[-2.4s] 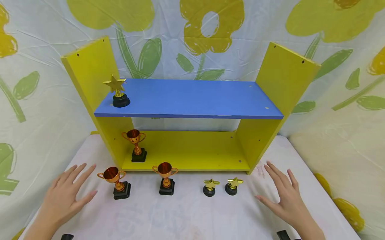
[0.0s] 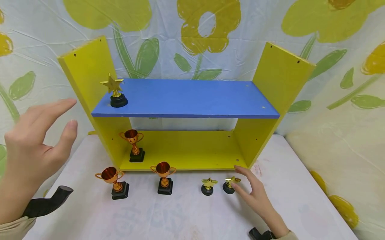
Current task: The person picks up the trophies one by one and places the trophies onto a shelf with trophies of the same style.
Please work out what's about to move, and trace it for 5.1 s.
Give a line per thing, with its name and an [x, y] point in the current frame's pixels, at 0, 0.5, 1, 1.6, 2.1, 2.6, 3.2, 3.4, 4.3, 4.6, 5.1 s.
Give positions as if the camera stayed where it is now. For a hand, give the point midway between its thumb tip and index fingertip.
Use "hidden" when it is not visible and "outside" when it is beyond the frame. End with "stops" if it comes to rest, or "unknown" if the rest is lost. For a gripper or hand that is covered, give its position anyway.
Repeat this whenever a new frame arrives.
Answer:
left hand: [79, 111] [70, 67] [73, 45] [80, 46] [81, 48] stops

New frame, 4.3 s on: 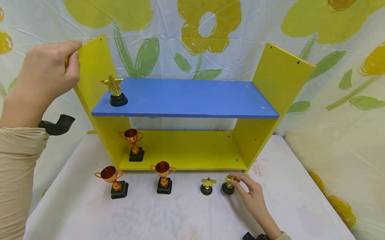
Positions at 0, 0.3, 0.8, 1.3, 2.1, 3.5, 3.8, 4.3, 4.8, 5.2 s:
gold star trophy with black base: [229, 185] [229, 184] [229, 183] [231, 181] [230, 177] [226, 166] [223, 163] [217, 159] [213, 155] [208, 151]
right hand: [237, 179] [236, 177] [238, 177] [240, 174] [240, 169] [235, 158] [232, 155] [226, 150] [221, 145] [216, 140]

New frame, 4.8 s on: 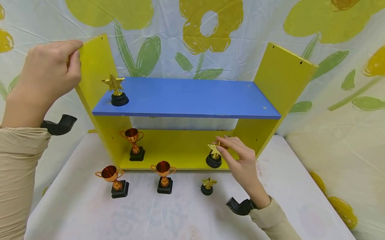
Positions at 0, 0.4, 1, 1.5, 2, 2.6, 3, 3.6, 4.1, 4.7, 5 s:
gold star trophy with black base: [215, 154] [210, 150] [207, 143] [203, 136] [198, 126] [192, 113] [191, 102] [190, 91] stops
right hand: [223, 144] [218, 140] [215, 131] [211, 122] [207, 111] [201, 98] [199, 85] [197, 74] [193, 76] stops

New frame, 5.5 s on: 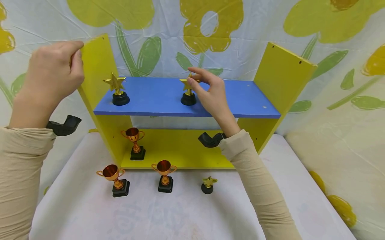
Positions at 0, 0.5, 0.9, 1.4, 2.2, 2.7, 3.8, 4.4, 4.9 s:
right hand: [194, 74] [205, 70] [212, 74] [219, 86] [233, 122] [232, 140] [220, 166] [215, 178] [215, 181]

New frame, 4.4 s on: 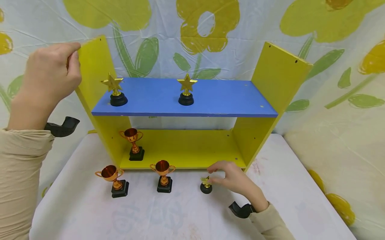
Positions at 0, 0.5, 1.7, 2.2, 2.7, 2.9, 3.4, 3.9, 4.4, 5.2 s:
gold star trophy with black base: [207, 185] [207, 185] [208, 185] [209, 182] [209, 181] [209, 181] [211, 178] [213, 176] [215, 173] [216, 168]
right hand: [213, 177] [214, 181] [214, 179] [215, 177] [216, 176] [217, 175] [218, 173] [222, 171] [223, 167] [226, 161]

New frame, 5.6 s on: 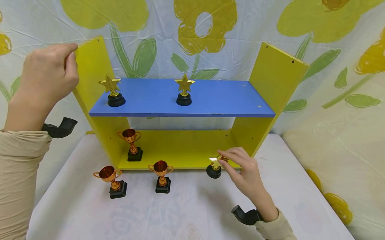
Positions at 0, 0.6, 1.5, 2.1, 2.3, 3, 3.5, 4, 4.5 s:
gold star trophy with black base: [215, 166] [217, 162] [219, 150] [221, 140] [221, 136] [223, 124] [228, 116] [228, 105] [229, 95]
right hand: [225, 158] [227, 154] [230, 142] [232, 131] [233, 127] [234, 113] [240, 104] [241, 91] [240, 81]

